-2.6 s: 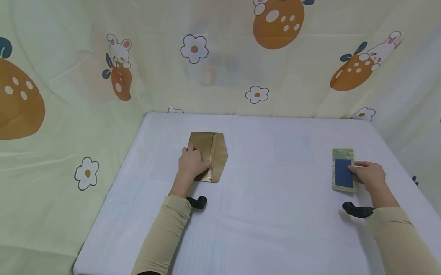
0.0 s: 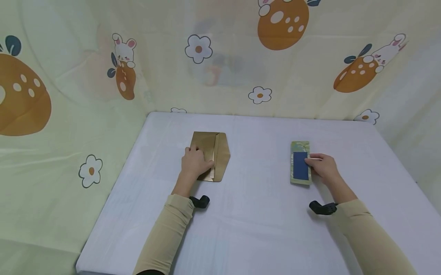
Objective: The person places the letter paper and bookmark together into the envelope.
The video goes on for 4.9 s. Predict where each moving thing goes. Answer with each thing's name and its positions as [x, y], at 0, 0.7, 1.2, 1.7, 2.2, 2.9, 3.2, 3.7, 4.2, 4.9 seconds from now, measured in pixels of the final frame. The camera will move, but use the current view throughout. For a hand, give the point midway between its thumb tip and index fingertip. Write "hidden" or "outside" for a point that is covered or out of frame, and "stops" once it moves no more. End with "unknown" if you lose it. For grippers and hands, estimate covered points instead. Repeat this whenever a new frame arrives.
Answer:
green letter paper with blue bookmark: [300, 163] [293, 162] [291, 161] [286, 159] [278, 155] [259, 147] [249, 144] [234, 149] [227, 153] [223, 156]
right hand: [312, 157] [305, 156] [303, 155] [299, 155] [292, 151] [274, 144] [264, 141] [249, 145] [243, 147] [237, 150]

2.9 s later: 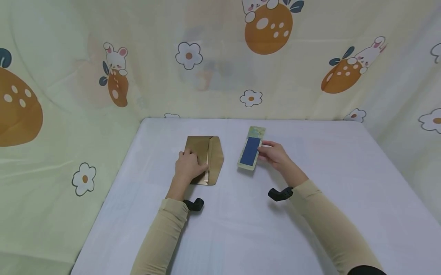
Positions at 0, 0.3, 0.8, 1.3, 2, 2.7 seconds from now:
green letter paper with blue bookmark: [252, 148] [241, 146] [227, 151] [220, 155] [216, 158] [214, 157]
right hand: [265, 145] [256, 143] [241, 147] [236, 149] [230, 152] [227, 151]

